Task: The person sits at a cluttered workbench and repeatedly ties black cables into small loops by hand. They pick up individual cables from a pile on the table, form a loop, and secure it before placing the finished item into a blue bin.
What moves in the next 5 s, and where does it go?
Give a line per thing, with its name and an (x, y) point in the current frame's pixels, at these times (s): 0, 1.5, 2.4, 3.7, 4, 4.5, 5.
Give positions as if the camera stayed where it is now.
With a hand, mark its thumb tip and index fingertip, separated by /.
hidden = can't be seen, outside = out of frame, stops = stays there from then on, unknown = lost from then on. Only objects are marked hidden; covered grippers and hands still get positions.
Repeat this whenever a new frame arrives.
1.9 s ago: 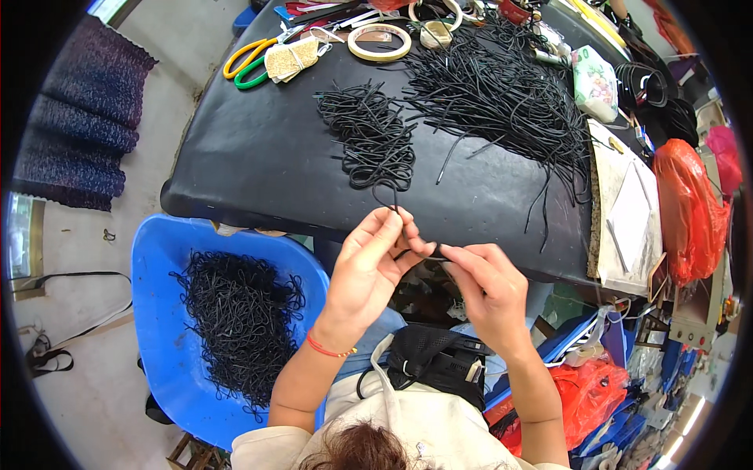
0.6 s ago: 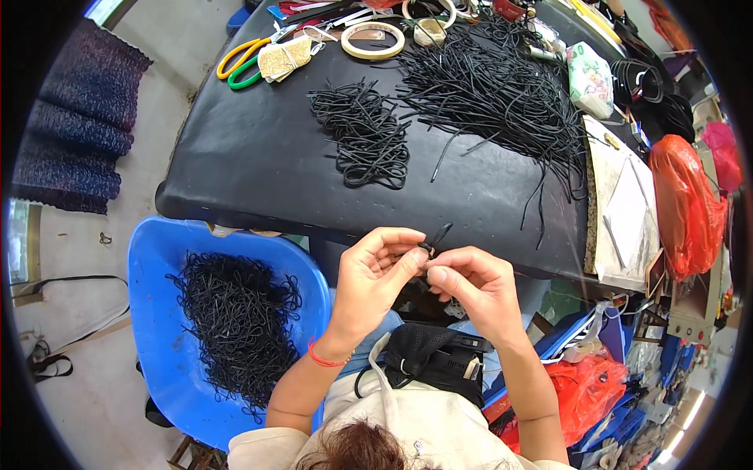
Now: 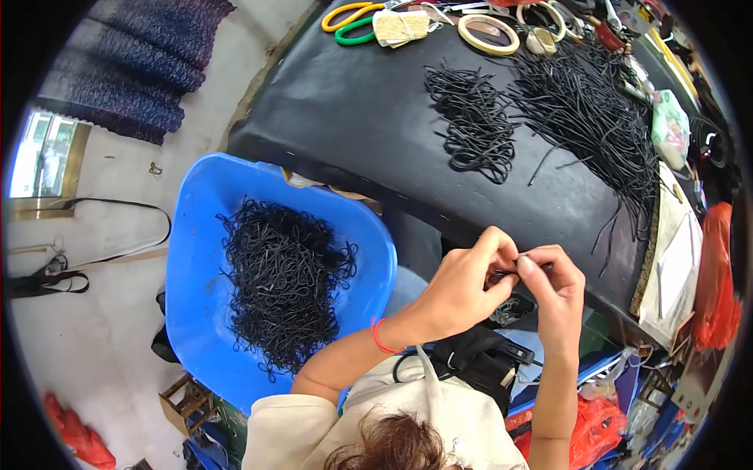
short black cord: (508, 268) (523, 256) (521, 258) (535, 266) (465, 152) hidden hidden
short black cord: hidden hidden hidden hidden hidden (565, 197) (528, 216)
left hand: (515, 278)/(511, 256) (519, 261)/(518, 263) (525, 265)/(532, 271) (524, 266)/(529, 258) (475, 160)/(465, 151) (500, 212)/(500, 199) (509, 246)/(512, 246)
right hand: (525, 262)/(525, 259) (535, 263)/(527, 258) (541, 249)/(528, 244) (549, 253)/(541, 268) (606, 210)/(608, 207) (565, 217)/(563, 199) (560, 227)/(569, 219)

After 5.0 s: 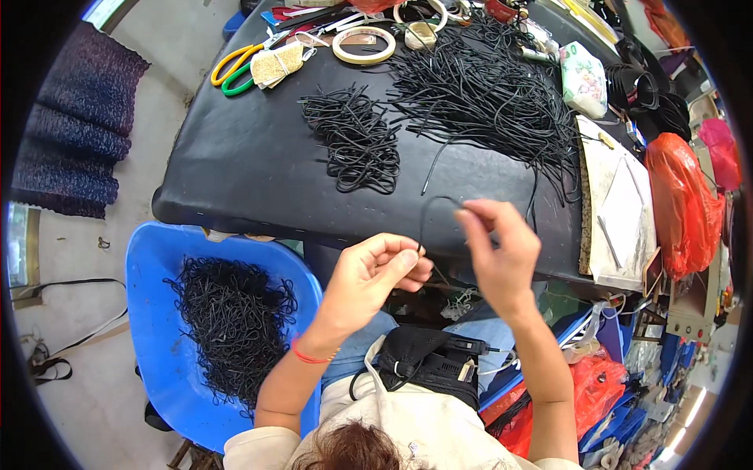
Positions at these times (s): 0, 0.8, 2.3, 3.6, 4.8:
short black cord: (425, 217) (414, 236) (412, 248) (430, 271) (430, 283)
left hand: (411, 253)/(417, 251) (406, 244)/(417, 241) (407, 257)/(402, 245) (423, 282)/(422, 271) (423, 292)/(430, 280)
right hand: (464, 219)/(470, 208) (432, 252)/(432, 234) (418, 259)/(426, 261) (443, 239)/(437, 255) (443, 266)/(440, 277)

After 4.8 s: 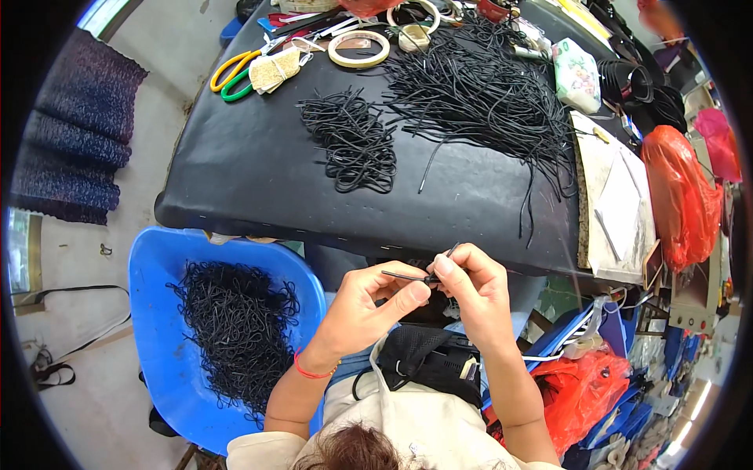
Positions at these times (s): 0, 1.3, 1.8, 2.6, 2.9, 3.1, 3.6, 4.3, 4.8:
short black cord: (427, 278) (425, 253) (430, 267) (437, 272) (420, 246) (422, 254) (420, 249) (345, 175) hidden
left hand: (420, 287)/(427, 276) (415, 259)/(417, 248) (413, 260)/(422, 256) (428, 274)/(428, 261) (423, 257)/(430, 245) (424, 263)/(437, 260) (418, 255)/(428, 249) (357, 169)/(349, 168) (388, 196)/(384, 177)
right hand: (439, 262)/(437, 272) (434, 263)/(430, 254) (453, 240)/(432, 258) (448, 254)/(442, 271) (446, 251)/(442, 258) (441, 244)/(432, 237) (466, 225)/(436, 232) (483, 162)/(481, 155) (462, 145)/(463, 134)

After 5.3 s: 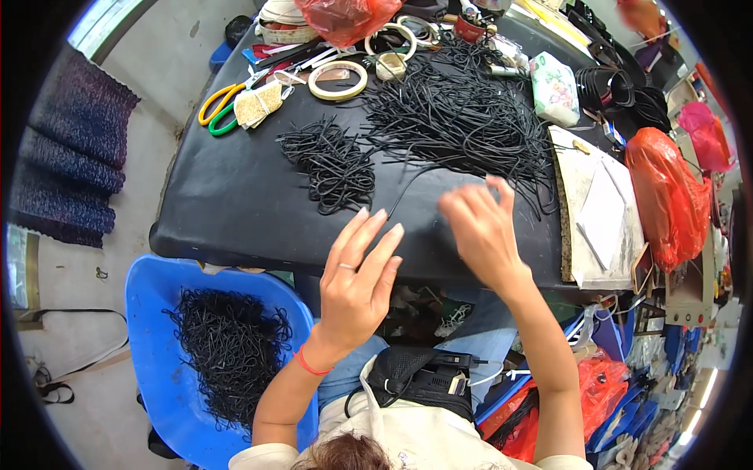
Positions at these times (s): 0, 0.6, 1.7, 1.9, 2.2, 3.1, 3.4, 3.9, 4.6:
short black cord: (449, 202) (429, 250) (399, 269) (393, 268) (396, 277) (382, 266) (409, 286) (396, 273) (394, 278)
left hand: (393, 257)/(398, 234) (397, 289)/(403, 278) (391, 275)/(404, 272) (380, 274)/(394, 266) (389, 283)/(401, 272) (378, 269)/(387, 269) (396, 292)/(407, 282) (386, 277)/(391, 261) (395, 288)/(384, 272)
right hand: (452, 212)/(444, 203) (456, 243)/(453, 228) (415, 286)/(407, 268) (415, 284)/(410, 266) (412, 284)/(408, 269) (423, 283)/(420, 270) (425, 267)/(421, 257) (408, 298)/(392, 288) (405, 274)/(413, 258)

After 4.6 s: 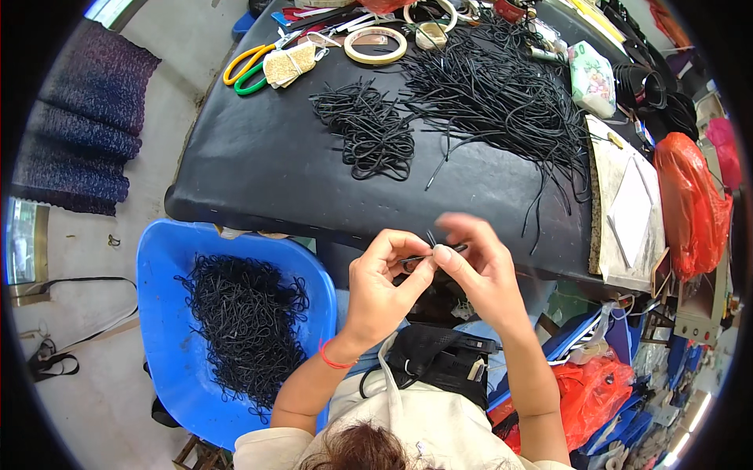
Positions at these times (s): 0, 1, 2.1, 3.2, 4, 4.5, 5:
short black cord: (431, 251) (449, 267) (432, 239) (452, 254) (454, 263) (457, 255) (453, 248)
left hand: (432, 262)/(422, 244) (445, 284)/(451, 280) (427, 240)/(441, 237) (439, 260)/(443, 254) (446, 274)/(453, 257) (437, 262)/(452, 253) (446, 258)/(444, 257)
right hand: (444, 247)/(452, 232) (460, 235)/(462, 265) (465, 264)/(457, 256) (464, 257)/(462, 248) (465, 245)/(462, 248) (468, 227)/(461, 241) (458, 237)/(469, 256)

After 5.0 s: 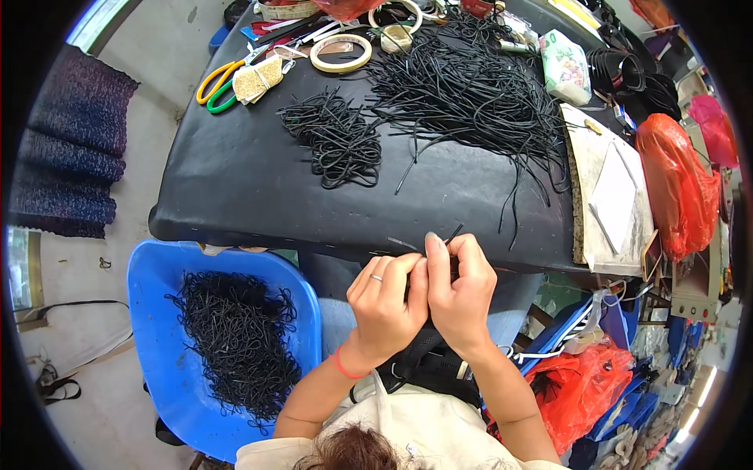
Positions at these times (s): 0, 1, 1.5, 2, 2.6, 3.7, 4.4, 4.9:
short black cord: (426, 250) (410, 236) hidden hidden hidden hidden hidden hidden
short black cord: (418, 155) (418, 155) (427, 157) (421, 221) (387, 221) (419, 254) (405, 244) (398, 258)
left hand: (420, 260)/(417, 259) (389, 223)/(398, 222) (353, 199)/(343, 183) (396, 254)/(398, 241) (382, 228)/(393, 219) (401, 261)/(410, 251) (397, 252)/(401, 235) (404, 263)/(389, 238)
right hand: (430, 238)/(443, 257) (465, 220)/(427, 233) (450, 158)/(443, 147) (455, 207)/(447, 191) (410, 233)/(403, 219) (442, 242)/(436, 230) (417, 270)/(410, 262) (406, 246)/(413, 248)

